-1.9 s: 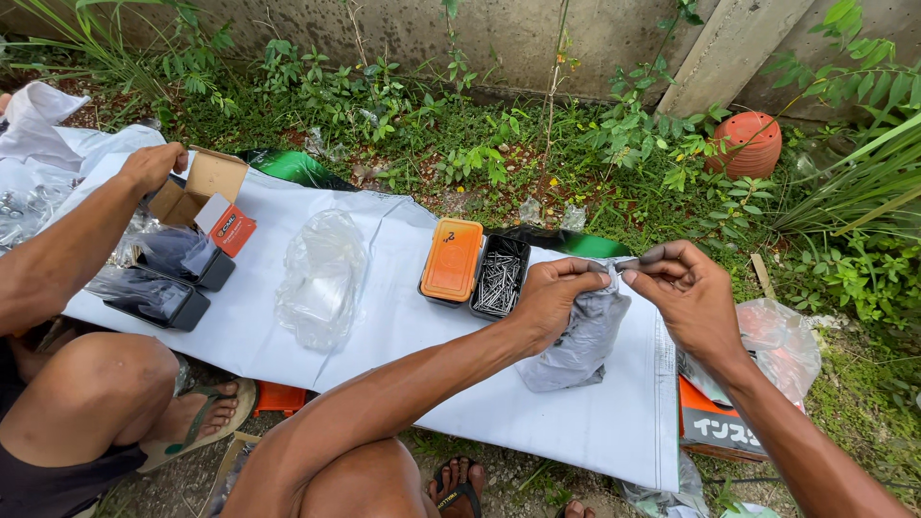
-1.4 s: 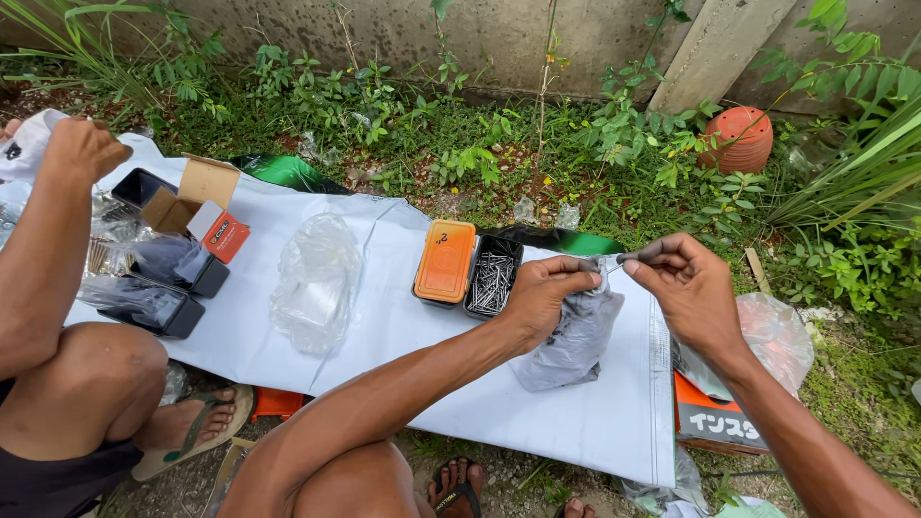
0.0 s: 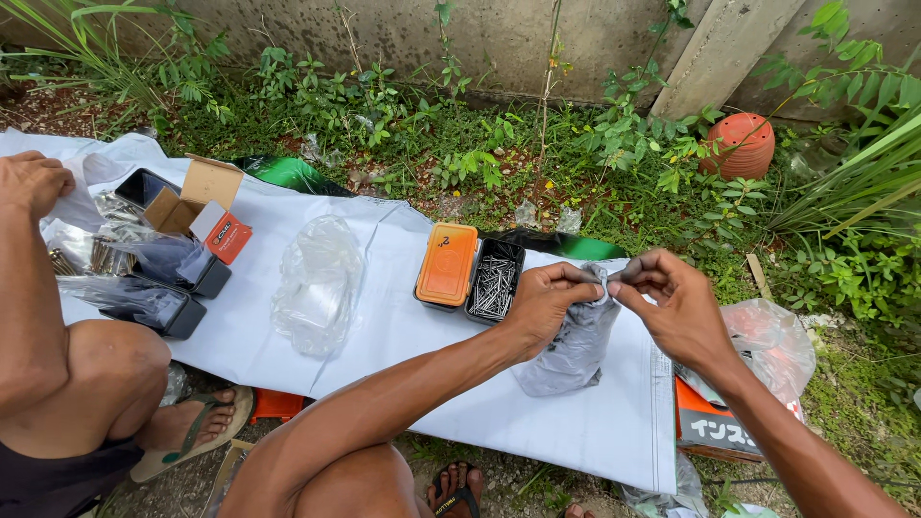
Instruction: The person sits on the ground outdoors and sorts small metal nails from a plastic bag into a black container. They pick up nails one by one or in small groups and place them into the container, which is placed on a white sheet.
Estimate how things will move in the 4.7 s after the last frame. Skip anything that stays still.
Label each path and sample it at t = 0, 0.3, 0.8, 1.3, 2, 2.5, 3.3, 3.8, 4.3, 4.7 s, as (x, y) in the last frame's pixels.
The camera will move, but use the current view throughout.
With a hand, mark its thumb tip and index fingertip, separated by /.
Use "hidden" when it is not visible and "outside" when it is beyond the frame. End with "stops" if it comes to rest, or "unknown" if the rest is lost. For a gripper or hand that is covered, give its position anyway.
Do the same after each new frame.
stained gray-white cloth rag: (571, 342) (566, 356) (576, 388) (568, 367) (576, 354) (574, 356) (575, 354) (579, 356) stops
translucent plastic bag of nails: (764, 350) (764, 350) (764, 350) (731, 362) (722, 352) (725, 349) (731, 356) (752, 343) stops
small metal nail: (609, 281) (631, 264) (510, 276) hidden hidden hidden hidden hidden hidden hidden
left hand: (604, 291)/(598, 280) (587, 309)/(584, 301) (611, 370)/(606, 354) (583, 322)/(588, 326) (569, 298)/(568, 302) (560, 308)/(565, 310) (559, 309)/(564, 307) (565, 314)/(571, 308) (573, 320)/(572, 317) (584, 318)/(580, 311)
right hand: (612, 288)/(625, 273) (648, 257)/(663, 244) (516, 283)/(515, 264) (765, 320)/(755, 325) (726, 361)/(723, 366) (718, 362)/(717, 364) (769, 340)/(773, 342) (597, 308)/(594, 300) (587, 315)/(581, 297) (588, 310)/(584, 296)

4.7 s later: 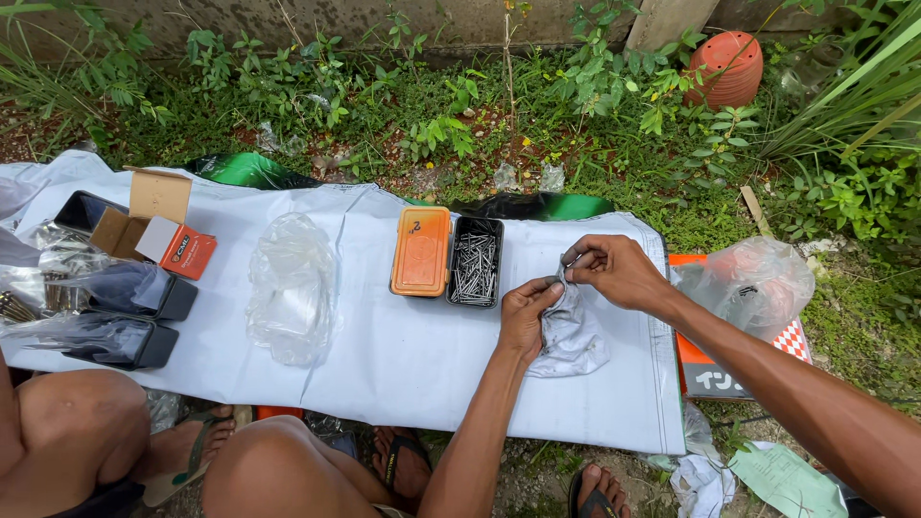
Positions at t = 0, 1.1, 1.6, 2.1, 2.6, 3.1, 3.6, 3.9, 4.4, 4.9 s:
left hand: (567, 286)/(562, 279) (559, 285)/(565, 285) (559, 283)/(566, 285) (561, 284)/(566, 286) (566, 285)/(571, 289) (561, 288)/(567, 292) (561, 289)/(565, 299) stops
right hand: (570, 278)/(564, 264) (575, 265)/(570, 252) (565, 270)/(564, 261) (563, 276)/(561, 270) (564, 280)/(566, 272) (565, 279)/(565, 276) (563, 277)/(571, 280) (559, 280)/(570, 288) (565, 278)/(578, 286) (571, 270)/(579, 277)

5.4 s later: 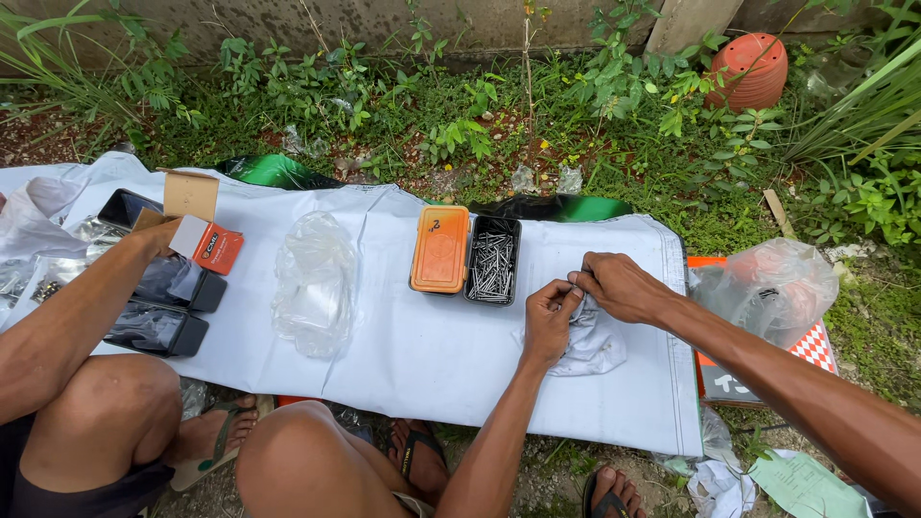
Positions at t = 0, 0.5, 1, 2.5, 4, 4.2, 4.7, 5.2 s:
left hand: (581, 290)/(582, 297) (581, 289)/(581, 300) (582, 291)/(583, 300) (572, 287)/(579, 296) (579, 286)/(574, 283) (579, 285)/(573, 283) (570, 283)/(560, 280) (573, 287)/(560, 282)
right hand: (575, 273)/(593, 287) (585, 255)/(601, 276) (587, 255)/(602, 278) (579, 259)/(610, 285) (587, 264)/(611, 281) (587, 267)/(611, 282) (577, 270)/(597, 289) (577, 273)/(596, 295)

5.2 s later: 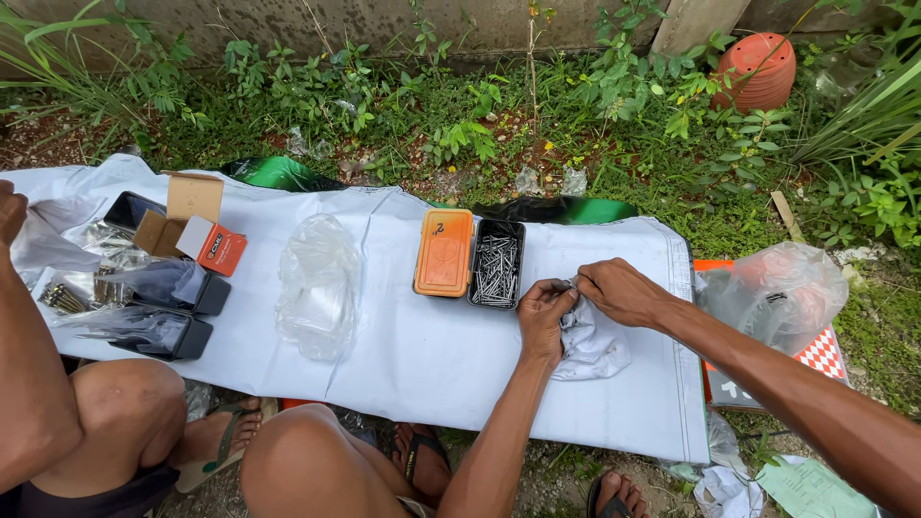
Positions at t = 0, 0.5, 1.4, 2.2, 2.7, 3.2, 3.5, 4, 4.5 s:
small metal nail: hidden hidden hidden hidden (581, 273) (579, 276) (581, 273) (576, 250) (522, 230)
right hand: (581, 276)/(601, 298) (580, 273)/(602, 295) (588, 267)/(604, 283) (581, 273)/(599, 290) (587, 258)/(607, 275) (583, 264)/(601, 281) (584, 260)/(603, 277) (592, 232)/(608, 255) (528, 231)/(548, 244)

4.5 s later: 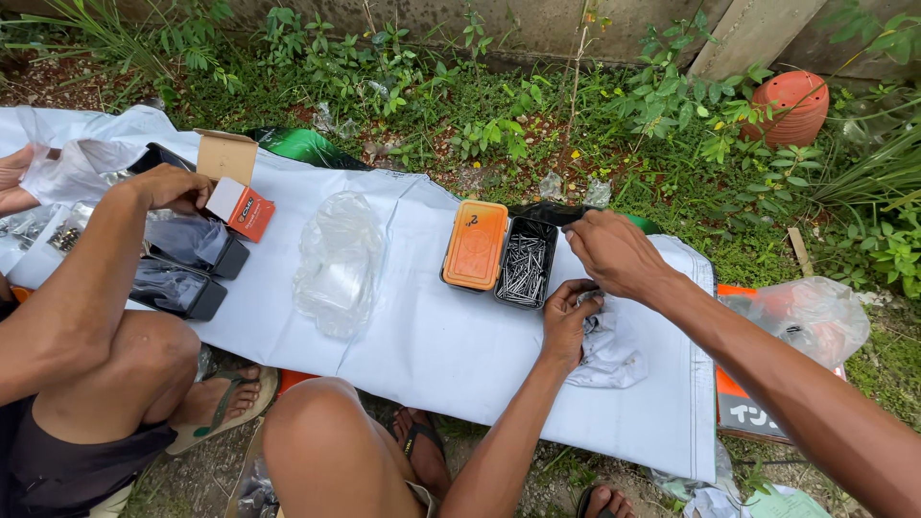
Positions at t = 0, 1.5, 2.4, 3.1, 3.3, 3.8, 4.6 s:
stained gray-white cloth rag: (607, 351) (602, 338) (607, 338) (608, 336) (608, 334) (608, 336) (590, 332)
translucent plastic bag of nails: (799, 325) (754, 335) (768, 328) (780, 332) (778, 329) (785, 336) (791, 336)
left hand: (604, 297)/(593, 283) (580, 296)/(580, 288) (594, 293)/(591, 286) (595, 289)/(590, 285) (595, 289)/(590, 285) (591, 288)/(588, 283) (588, 282)/(590, 284)
right hand: (570, 233)/(587, 248) (758, 327)/(757, 294) (744, 337)/(751, 339) (738, 332)/(734, 333) (747, 331)/(747, 332) (814, 323)/(818, 308) (605, 287)/(610, 282)

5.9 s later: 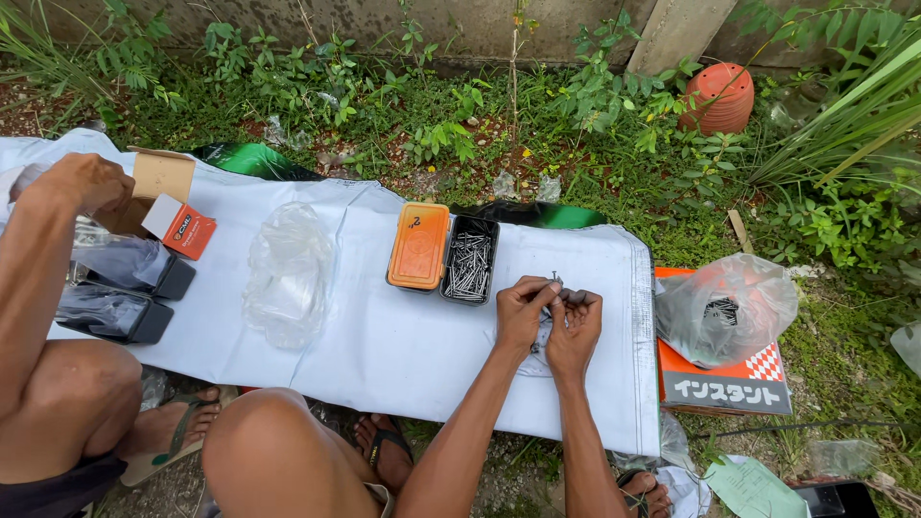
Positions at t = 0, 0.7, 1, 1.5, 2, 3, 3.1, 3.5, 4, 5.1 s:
small metal nail: (554, 278) (550, 281) (544, 278) (551, 277) (556, 282) (560, 293) stops
right hand: (546, 297)/(558, 298) (556, 298)/(569, 300) (549, 296)/(563, 301) (558, 295)/(571, 291) (556, 299)/(574, 294) (577, 285)/(575, 284) stops

